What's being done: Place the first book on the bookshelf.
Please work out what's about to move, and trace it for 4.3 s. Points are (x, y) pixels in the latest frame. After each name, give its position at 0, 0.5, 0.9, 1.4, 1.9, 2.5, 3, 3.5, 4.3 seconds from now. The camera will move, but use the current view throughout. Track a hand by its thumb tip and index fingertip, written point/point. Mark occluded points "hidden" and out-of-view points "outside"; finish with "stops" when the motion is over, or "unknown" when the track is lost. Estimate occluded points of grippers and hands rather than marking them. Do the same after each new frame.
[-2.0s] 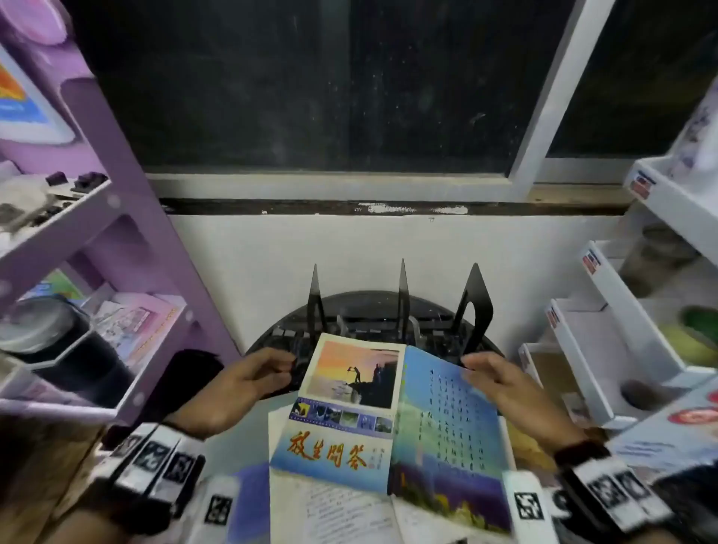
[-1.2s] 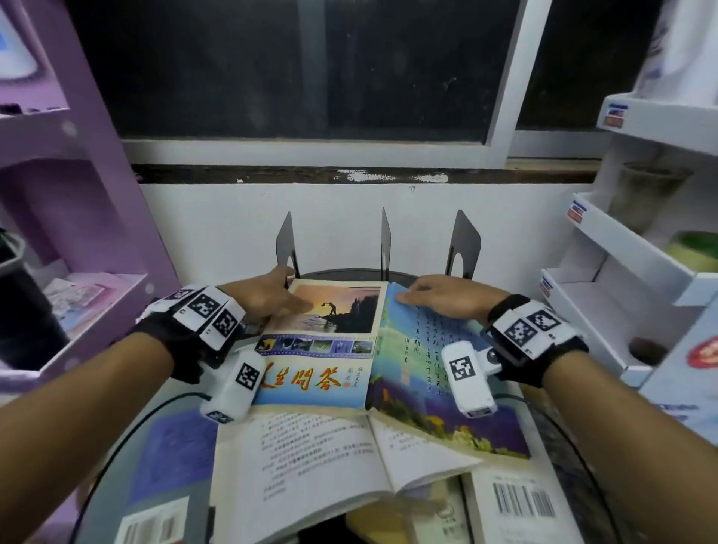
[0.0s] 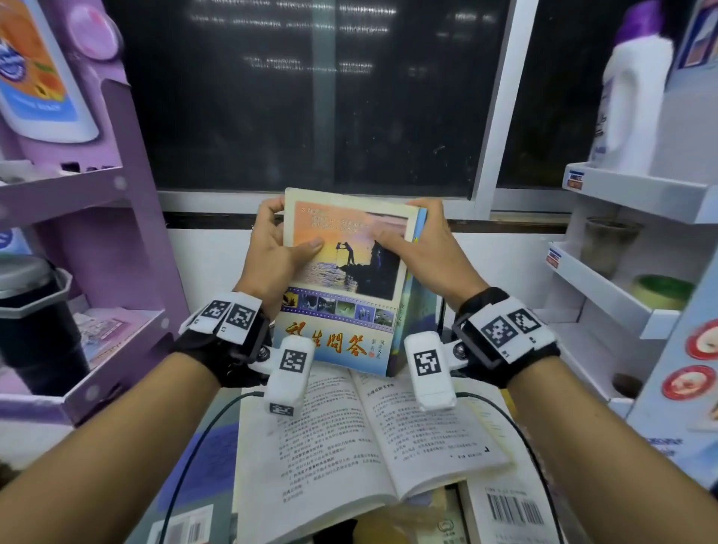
thin blue book with sunset picture: (350, 283) (353, 297) (347, 297) (332, 281) (336, 262) (311, 288) (302, 298) (297, 298) (295, 298)
left hand: (322, 243)/(301, 211) (339, 241)/(326, 218) (324, 215)/(337, 205) (323, 199)/(321, 185) (302, 244)/(301, 239) (297, 270)/(299, 260) (293, 271)/(300, 259) (289, 272)/(298, 260) (288, 278)/(300, 261)
right hand: (369, 223)/(399, 214) (381, 242)/(392, 210) (350, 233)/(360, 201) (348, 241)/(331, 194) (343, 219)/(351, 191) (313, 251)/(317, 229) (299, 269)/(303, 243) (292, 289)/(299, 253) (287, 294)/(297, 252)

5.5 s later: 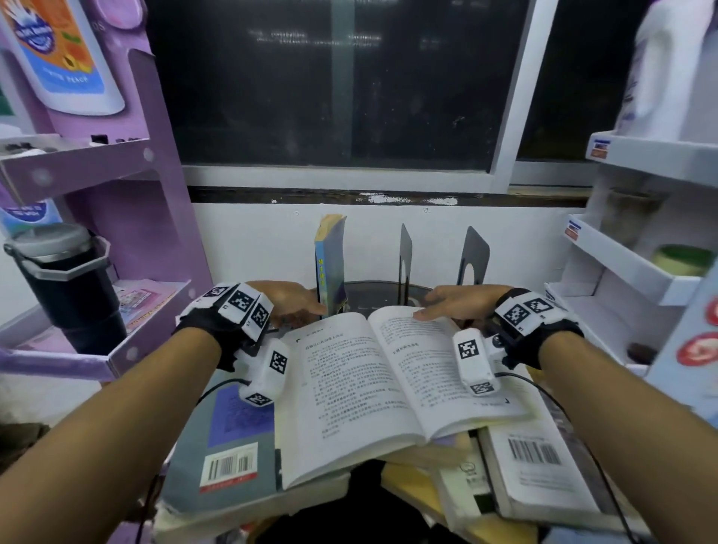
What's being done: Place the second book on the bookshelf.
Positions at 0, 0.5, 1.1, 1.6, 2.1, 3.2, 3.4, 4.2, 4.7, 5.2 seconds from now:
cream paperback book: (393, 379) (392, 375) (386, 317) (391, 278) (376, 273) (377, 277) (386, 284) (378, 285) (376, 251) (352, 250)
left hand: (328, 310)/(317, 321) (331, 328)/(314, 327) (341, 252)/(335, 246) (363, 216)/(340, 199) (366, 176)/(368, 199) (354, 200)/(355, 189) (360, 202)/(359, 201) (351, 194)/(357, 197) (321, 211)/(325, 209) (323, 233)/(328, 225)
right hand: (418, 311)/(432, 305) (429, 326)/(441, 309) (431, 260)/(447, 220) (423, 223)/(451, 188) (371, 226)/(389, 195) (390, 225)/(413, 193) (396, 234)/(421, 208) (383, 231)/(378, 198) (388, 200)/(389, 181) (354, 212)/(361, 192)

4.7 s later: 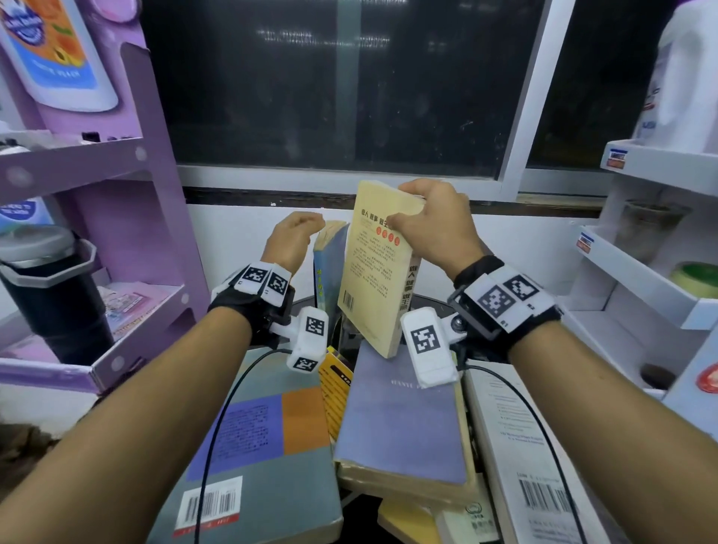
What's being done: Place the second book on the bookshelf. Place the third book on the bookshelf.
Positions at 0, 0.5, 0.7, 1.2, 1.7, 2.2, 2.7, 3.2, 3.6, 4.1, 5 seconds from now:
cream paperback book: (379, 267) (330, 239) (317, 248) (303, 255) (301, 260) (294, 259) (298, 266) (285, 303) stops
left hand: (321, 219)/(325, 216) (323, 242)/(329, 233) (324, 241)/(328, 233) (321, 238)/(327, 232) (323, 239)/(326, 231) (321, 240)/(325, 233) (322, 244)/(327, 236) (301, 263)/(296, 257) (256, 304)/(248, 306) (227, 356)/(215, 364) (218, 366)/(200, 342)
right hand: (394, 210)/(395, 190) (356, 220)/(364, 199) (347, 233)/(355, 213) (331, 248)/(338, 228) (323, 275)/(334, 235) (319, 275)/(333, 236) (320, 273)/(339, 236) (325, 278)/(351, 243) (288, 318)/(322, 301) (275, 360)/(299, 358) (274, 374)/(305, 329)

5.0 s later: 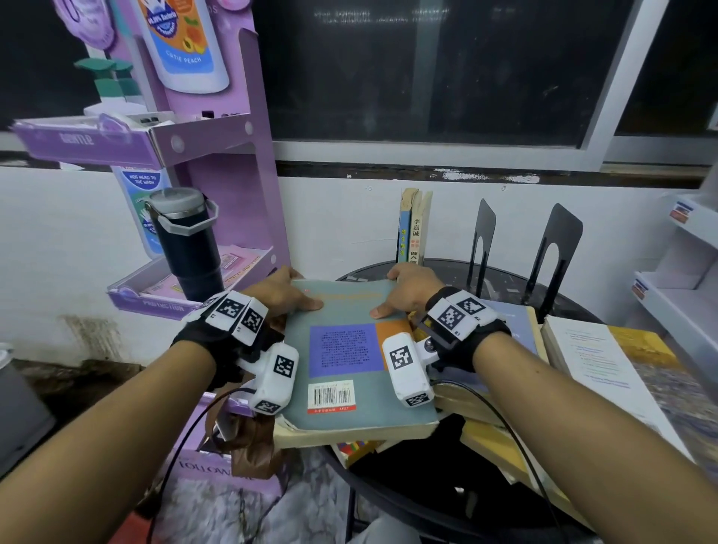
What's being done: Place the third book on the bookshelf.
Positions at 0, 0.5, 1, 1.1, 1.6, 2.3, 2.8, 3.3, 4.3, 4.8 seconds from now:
grey-green book with purple and orange blocks: (352, 353) (343, 286) (347, 281) (344, 282) (345, 277) (440, 233) (523, 205) (510, 197) (439, 212) (433, 226)
left hand: (320, 304)/(304, 285) (309, 228)/(289, 201) (296, 200)/(308, 206) (292, 201)/(304, 203) (294, 189)/(304, 184) (388, 119)/(403, 134) (420, 192)/(413, 196) (430, 210)/(417, 199) (425, 207)/(413, 200) (419, 212)/(409, 199)
right hand: (368, 312)/(391, 280) (366, 246)/(392, 194) (355, 219)/(392, 185) (351, 222)/(385, 189) (366, 228)/(366, 200) (455, 161)/(466, 136) (534, 127)/(549, 110) (516, 135)/(532, 123) (434, 182)/(442, 174) (416, 195)/(436, 184)

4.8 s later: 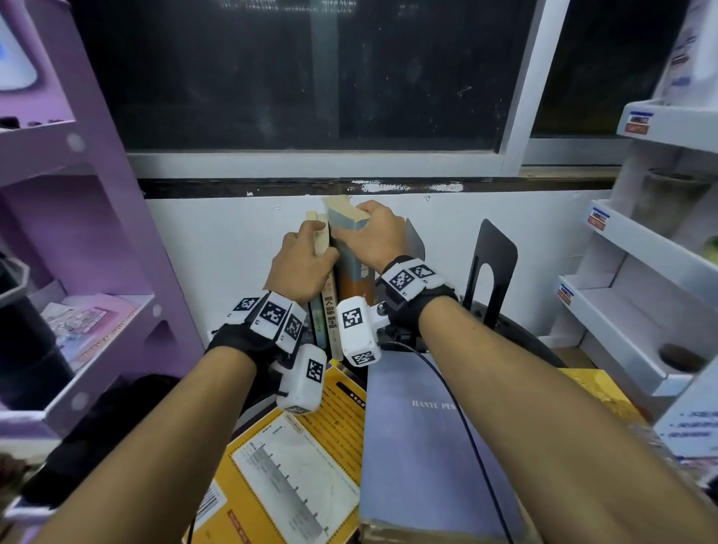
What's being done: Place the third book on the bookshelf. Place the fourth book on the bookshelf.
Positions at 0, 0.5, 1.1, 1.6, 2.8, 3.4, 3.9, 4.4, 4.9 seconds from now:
grey-green book with purple and orange blocks: (351, 269) (349, 285) (347, 286) (345, 288) (349, 239) stops
thick lavender dictionary: (432, 443) (432, 443) (432, 443) (432, 443) (432, 443) (427, 434) (426, 419) (400, 364) (383, 357)
left hand: (333, 248)/(321, 229) (334, 245)/(327, 232) (335, 245)/(334, 236) (330, 242)/(329, 240) (417, 378)/(381, 364) (429, 404)/(386, 375) (413, 391)/(379, 333) (396, 348)/(372, 282) (374, 340)/(345, 281)
right hand: (328, 226)/(352, 208) (335, 264)/(344, 211) (326, 284)/(344, 222) (328, 285)/(345, 217) (433, 399)/(441, 367) (438, 407)/(447, 364) (432, 390)/(432, 342) (404, 334)/(415, 264) (387, 327)/(422, 279)

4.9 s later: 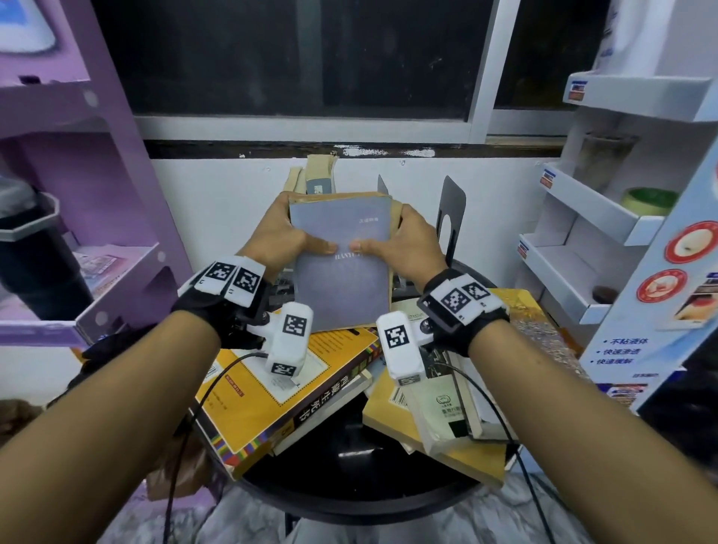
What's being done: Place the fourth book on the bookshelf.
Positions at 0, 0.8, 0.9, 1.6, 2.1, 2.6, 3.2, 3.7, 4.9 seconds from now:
thick lavender dictionary: (342, 261) (315, 263) (320, 265) (328, 269) (340, 269) (344, 268) (364, 240) (360, 219) (346, 234)
left hand: (337, 252)/(315, 207) (301, 192)/(328, 199) (310, 193)/(336, 203) (328, 188)/(322, 202) (332, 192)/(313, 195) (343, 186)/(322, 194) (313, 151)/(319, 151) (332, 165)/(330, 165) (329, 165)/(328, 169)
right hand: (349, 245)/(381, 212) (335, 232)/(358, 196) (344, 228)/(342, 206) (301, 246)/(324, 204) (331, 239)/(344, 202) (333, 236)/(344, 211) (361, 208)/(375, 188) (357, 192)/(370, 174) (324, 229)/(352, 198)

